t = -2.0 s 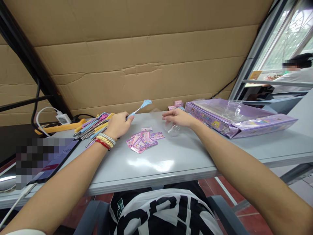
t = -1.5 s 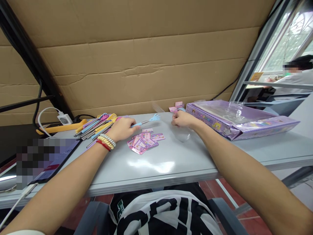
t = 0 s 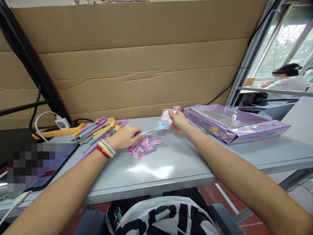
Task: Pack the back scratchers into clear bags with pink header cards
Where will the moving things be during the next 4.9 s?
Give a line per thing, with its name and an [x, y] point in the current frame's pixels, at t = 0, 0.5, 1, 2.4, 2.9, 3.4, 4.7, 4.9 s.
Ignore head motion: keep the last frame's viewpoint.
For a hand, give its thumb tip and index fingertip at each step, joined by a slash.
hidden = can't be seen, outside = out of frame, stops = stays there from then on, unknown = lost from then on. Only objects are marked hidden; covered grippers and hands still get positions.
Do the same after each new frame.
light blue back scratcher: [152, 131] [150, 127] [148, 124] [155, 120] [163, 118] [158, 120] [152, 114] [154, 119]
clear plastic bag: [166, 118] [167, 111] [164, 117] [165, 110] [172, 107] [163, 105] [154, 110] [156, 119]
left hand: [144, 135]/[139, 138] [144, 134]/[139, 137] [144, 132]/[136, 139] [149, 133]/[147, 136] [149, 140]/[149, 138] [152, 145]/[142, 141] [151, 137]/[143, 140] [150, 139]/[142, 140]
right hand: [166, 110]/[168, 113] [167, 111]/[167, 111] [166, 110]/[160, 113] [158, 114]/[157, 117] [164, 110]/[164, 113] [153, 124]/[153, 128] [149, 137]/[150, 141] [147, 137]/[150, 142]

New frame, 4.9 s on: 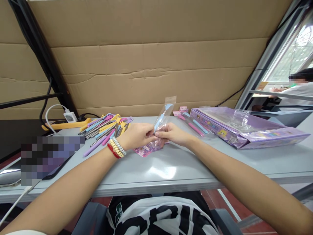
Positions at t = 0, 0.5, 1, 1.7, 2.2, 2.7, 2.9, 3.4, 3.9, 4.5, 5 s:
light blue back scratcher: [161, 117] [158, 124] [143, 118] [143, 118] [142, 113] [146, 116] [146, 114] [145, 115] [137, 112] [145, 113] [148, 126]
clear plastic bag: [163, 117] [160, 122] [142, 114] [140, 114] [136, 106] [144, 112] [143, 112] [143, 112] [136, 110] [143, 107] [147, 123]
left hand: [156, 138]/[148, 138] [156, 124]/[153, 135] [153, 120]/[149, 121] [152, 121]/[146, 118] [151, 119]/[147, 118] [154, 121]/[150, 123] [157, 124]/[152, 123] [155, 122]/[151, 122] [149, 117]/[145, 119] [156, 123]/[153, 120] [158, 140]/[154, 131]
right hand: [153, 135]/[156, 141] [159, 144]/[165, 150] [156, 143]/[152, 121] [157, 140]/[150, 122] [159, 136]/[150, 124] [155, 141]/[149, 125] [157, 136]/[151, 127] [154, 140]/[156, 133] [155, 142]/[151, 140] [153, 134]/[157, 136] [151, 140]/[158, 134]

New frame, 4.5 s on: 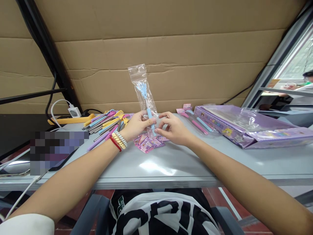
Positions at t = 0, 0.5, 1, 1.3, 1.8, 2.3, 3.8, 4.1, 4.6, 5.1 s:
light blue back scratcher: [148, 110] [151, 123] [153, 127] [154, 126] [160, 131] [155, 123] [152, 124] stops
clear plastic bag: [146, 103] [150, 120] [153, 125] [154, 124] [160, 131] [157, 123] [154, 124] stops
pink header card: hidden hidden hidden hidden [165, 138] [165, 138] [179, 120] [177, 118] [186, 114] [177, 121]
left hand: [159, 119]/[156, 116] [160, 137]/[157, 128] [162, 141]/[161, 134] [165, 141]/[164, 133] [152, 139]/[158, 136] [142, 132]/[147, 126] [138, 130]/[143, 126] stops
right hand: [156, 130]/[160, 133] [154, 136]/[161, 131] [156, 141]/[160, 133] [155, 141]/[160, 133] [169, 123]/[173, 122] [180, 116]/[181, 110] [179, 124]/[174, 117] [179, 121]/[180, 120] [185, 122]/[187, 120] [179, 124]/[181, 127]

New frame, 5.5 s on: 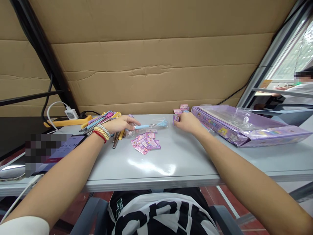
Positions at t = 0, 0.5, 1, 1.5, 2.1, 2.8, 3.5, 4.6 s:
light blue back scratcher: [150, 125] [151, 127] [152, 125] [150, 123] [151, 123] [151, 124] [154, 125] [162, 114]
clear plastic bag: [152, 125] [152, 127] [153, 125] [152, 123] [152, 123] [152, 124] [154, 125] [163, 110]
pink header card: [176, 119] [173, 122] [179, 116] [182, 115] [178, 117] [176, 118] [178, 120] [170, 87]
left hand: [136, 130]/[141, 127] [137, 131]/[143, 128] [136, 129]/[142, 127] [135, 128]/[139, 125] [135, 129]/[139, 126] [136, 129]/[140, 126] [138, 131]/[142, 127] [159, 130]/[159, 127]
right hand: [176, 124]/[178, 125] [173, 126]/[175, 127] [178, 122]/[180, 122] [181, 119]/[180, 115] [177, 121]/[186, 116] [174, 119]/[179, 120] [174, 121]/[176, 121] [152, 131]/[161, 136]

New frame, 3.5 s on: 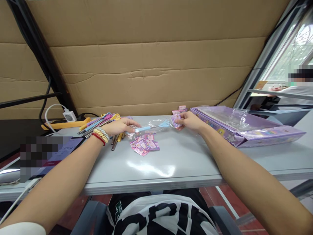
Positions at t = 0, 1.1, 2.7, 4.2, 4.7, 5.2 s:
light blue back scratcher: [153, 127] [160, 115] hidden hidden hidden hidden
clear plastic bag: [153, 127] [161, 111] hidden hidden hidden hidden
pink header card: [177, 121] [168, 89] hidden [183, 107] stops
left hand: [137, 133]/[141, 128] [157, 131]/[158, 128] [148, 129]/[148, 126] [116, 121]/[116, 122] [117, 129]/[112, 131] [118, 126]/[114, 127]
right hand: [172, 122]/[175, 122] [151, 133]/[160, 137] unknown

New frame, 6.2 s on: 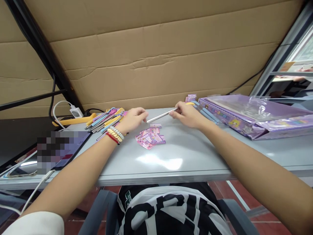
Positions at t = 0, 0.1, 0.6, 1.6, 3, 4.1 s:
metal back scratcher with yellow claw: [169, 113] [176, 108] [173, 113] [175, 108] [173, 112] [163, 117]
yellow handle grip: hidden hidden [133, 120] [147, 115] [152, 119] [143, 118]
left hand: [148, 114]/[146, 120] [139, 116]/[137, 117] [136, 124]/[131, 125] [142, 118]/[141, 119] [151, 118]/[148, 126] [141, 112]/[132, 123]
right hand: [168, 113]/[174, 113] [175, 109]/[180, 109] [171, 114]/[179, 114] [176, 107]/[183, 110] [171, 111]/[183, 113] [172, 118]/[177, 122]

